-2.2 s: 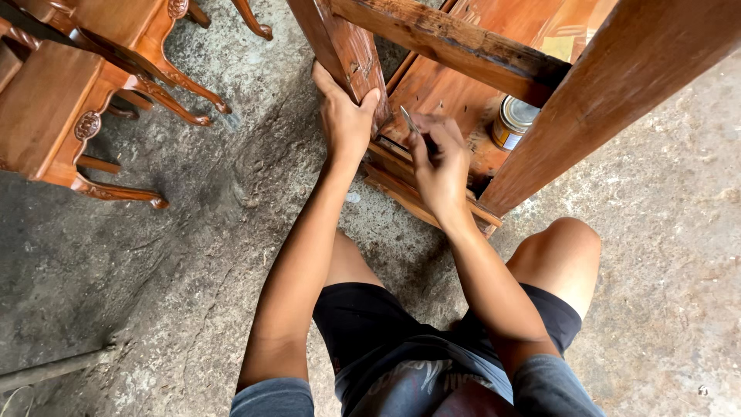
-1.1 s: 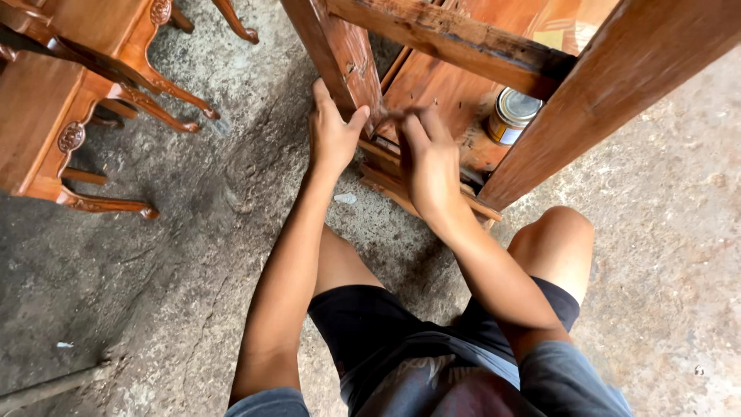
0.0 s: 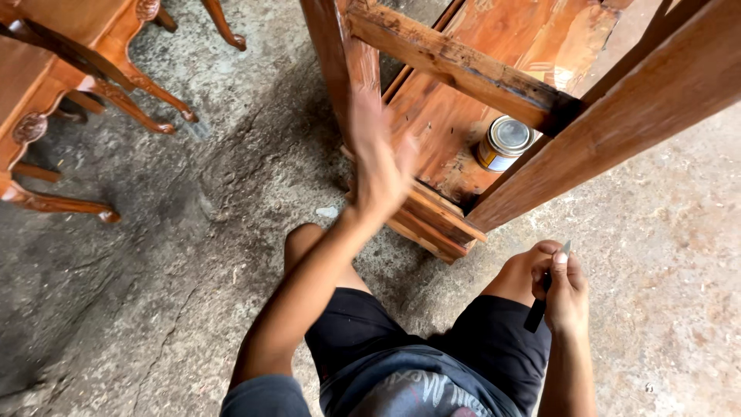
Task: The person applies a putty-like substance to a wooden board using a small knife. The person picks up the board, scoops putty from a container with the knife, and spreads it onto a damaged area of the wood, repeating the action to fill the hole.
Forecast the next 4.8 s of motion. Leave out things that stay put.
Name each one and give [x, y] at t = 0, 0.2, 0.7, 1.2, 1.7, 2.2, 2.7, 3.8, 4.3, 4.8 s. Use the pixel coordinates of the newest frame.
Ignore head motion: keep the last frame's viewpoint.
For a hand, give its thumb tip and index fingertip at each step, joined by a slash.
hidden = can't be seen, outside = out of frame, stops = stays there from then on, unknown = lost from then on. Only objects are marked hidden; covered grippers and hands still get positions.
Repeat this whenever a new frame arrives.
small knife with black handle: [548, 285] [544, 282] [563, 311] [561, 268] [557, 233] [456, 211] outside outside outside outside
small tin can with yellow and white label: [504, 144] [504, 144] [504, 144] [503, 143] [473, 152] [444, 159] [430, 134] [300, 305] [266, 326] [239, 356]
left hand: [411, 132]/[391, 107] [457, 191]/[458, 150] [467, 104]/[472, 94] [506, 157]/[520, 95] [471, 169]/[495, 120] [445, 178]/[450, 130] [449, 133]/[443, 118] [325, 334]/[300, 261] [287, 360]/[267, 275] [265, 388]/[237, 286]
right hand: [562, 251]/[540, 247] [558, 250]/[536, 245] [565, 278]/[550, 272] [556, 246]/[552, 228] [545, 233]/[541, 217] [460, 215]/[447, 206] outside outside outside outside

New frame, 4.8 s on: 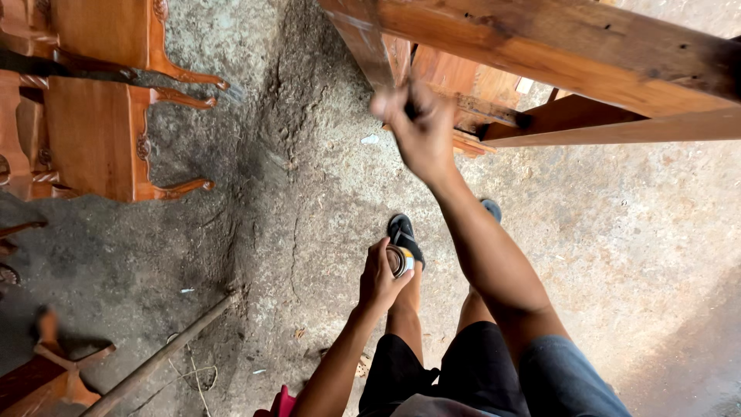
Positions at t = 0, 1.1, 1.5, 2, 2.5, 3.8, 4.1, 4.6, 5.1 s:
small knife with black handle: [410, 104] [404, 98] [391, 95] [391, 99] stops
small tin can with yellow and white label: [399, 262] [396, 275] [392, 267] [371, 240] [356, 213] [358, 96] stops
left hand: [412, 270]/[385, 236] [408, 286]/[388, 249] [404, 278]/[383, 242] [387, 250]/[352, 215] [373, 224]/[332, 181] [368, 117]/[385, 58] [368, 116]/[385, 59] [370, 115]/[383, 55] [370, 117]/[382, 62]
right hand: [387, 92]/[394, 105] [396, 108]/[388, 102] [381, 113]/[398, 84] [382, 113]/[392, 88] [392, 113]/[404, 89] [383, 122]/[393, 97] [387, 120]/[397, 96] [392, 110]/[403, 84] [388, 120]/[398, 94]

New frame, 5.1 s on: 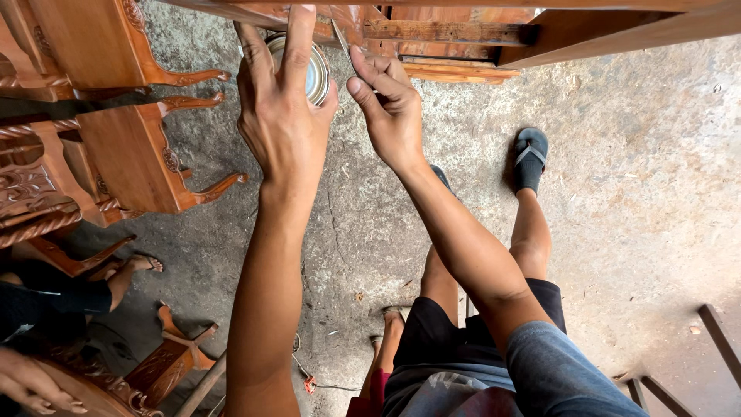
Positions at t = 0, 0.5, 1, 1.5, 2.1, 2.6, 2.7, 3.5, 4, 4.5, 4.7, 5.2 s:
small knife with black handle: [351, 60] [355, 63] [353, 56] [354, 61] [349, 61] [342, 52] [360, 75] [355, 75] [354, 75] [349, 94] [349, 95] [357, 52]
right hand: [348, 86]/[351, 51] [355, 85]/[355, 51] [347, 70]/[352, 35] [350, 84]/[354, 49] [344, 83]/[347, 51] [342, 65]/[347, 31] [346, 56]/[341, 23] [353, 76]/[352, 72] [358, 74]/[348, 66] [347, 79]/[330, 69] [349, 71]/[341, 63] [338, 54]/[340, 60]

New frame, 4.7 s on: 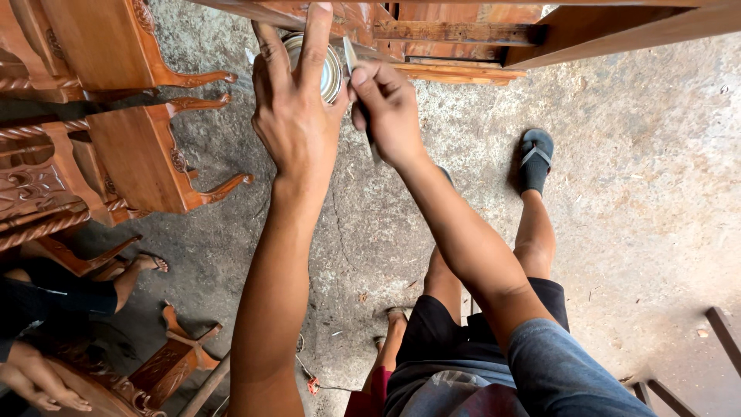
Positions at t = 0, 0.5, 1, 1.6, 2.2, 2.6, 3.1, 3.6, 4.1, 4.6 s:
small knife with black handle: [359, 93] [368, 50] [376, 47] [372, 40] [368, 36] [364, 33] [362, 31] [373, 32] [379, 25] [360, 31]
small tin can with yellow and white label: [311, 68] [312, 69] [312, 68] [312, 69] [312, 69] [312, 68] [316, 70] [315, 69] [343, 134] [380, 237]
left hand: [341, 87]/[319, 18] [330, 81]/[318, 17] [335, 85]/[323, 17] [337, 84]/[322, 18] [336, 86]/[320, 20] [333, 84]/[322, 20] [338, 89]/[325, 21] [339, 90]/[319, 16] [362, 135]/[319, 95] [394, 243]/[364, 205]
right hand: [360, 69]/[352, 62] [349, 53]/[351, 59] [345, 39]/[354, 36] [376, 46]/[376, 34] [374, 42]/[371, 25] [370, 39]/[366, 21] [370, 39]/[362, 19] [384, 44]/[372, 26] [384, 34]/[379, 19] [370, 38]/[364, 26]

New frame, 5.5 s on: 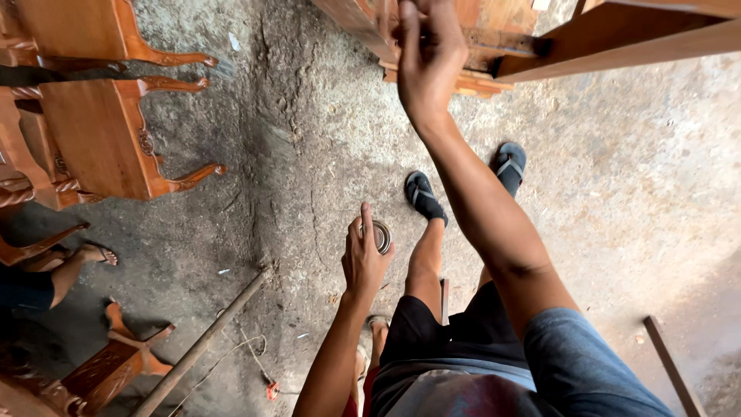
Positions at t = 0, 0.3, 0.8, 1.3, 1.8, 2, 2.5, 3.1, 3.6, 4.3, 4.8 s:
small knife with black handle: [399, 17] [397, 138] [570, 266] [588, 237] hidden hidden [517, 145] [663, 186] [564, 163] [340, 214] [172, 284]
small tin can with yellow and white label: [377, 237] [376, 253] [349, 271] [258, 103] [390, 233] [349, 252] [325, 193] [598, 213] [450, 208] [253, 302] [158, 386]
left hand: [392, 244]/[364, 203] [391, 257]/[359, 216] [369, 277]/[312, 229] unknown
right hand: [400, 9]/[393, 6] [390, 135]/[392, 131] [563, 270]/[567, 255] [584, 250]/[579, 219] unknown

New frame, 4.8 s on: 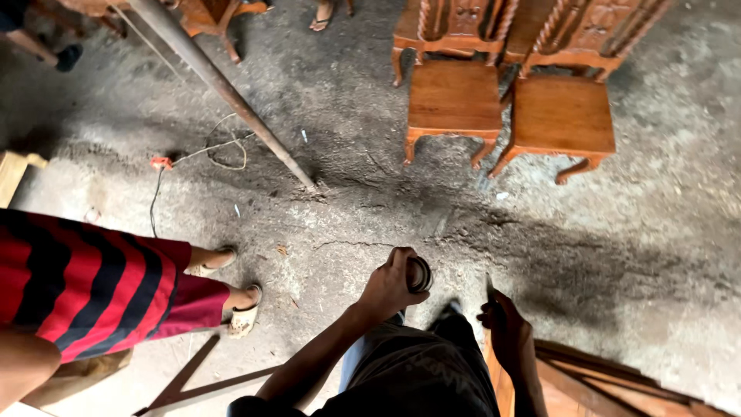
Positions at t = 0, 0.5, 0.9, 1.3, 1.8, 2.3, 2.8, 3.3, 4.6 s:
small knife with black handle: [493, 306] [478, 176] [424, 108] [355, 53] [297, 17] outside outside outside outside
small tin can with yellow and white label: [416, 275] [419, 194] [370, 136] [315, 63] [252, 30] [193, 19] [97, 9] outside outside
left hand: [430, 298]/[412, 252] [433, 204]/[404, 176] [386, 142]/[354, 127] [336, 71]/[307, 57] [265, 29]/[241, 27] [205, 13]/[182, 22] [109, 3]/[85, 14] outside outside
right hand: [492, 307]/[493, 289] [483, 179]/[476, 169] [426, 109]/[422, 104] [352, 58]/[357, 63] [296, 23]/[303, 28] outside outside outside outside

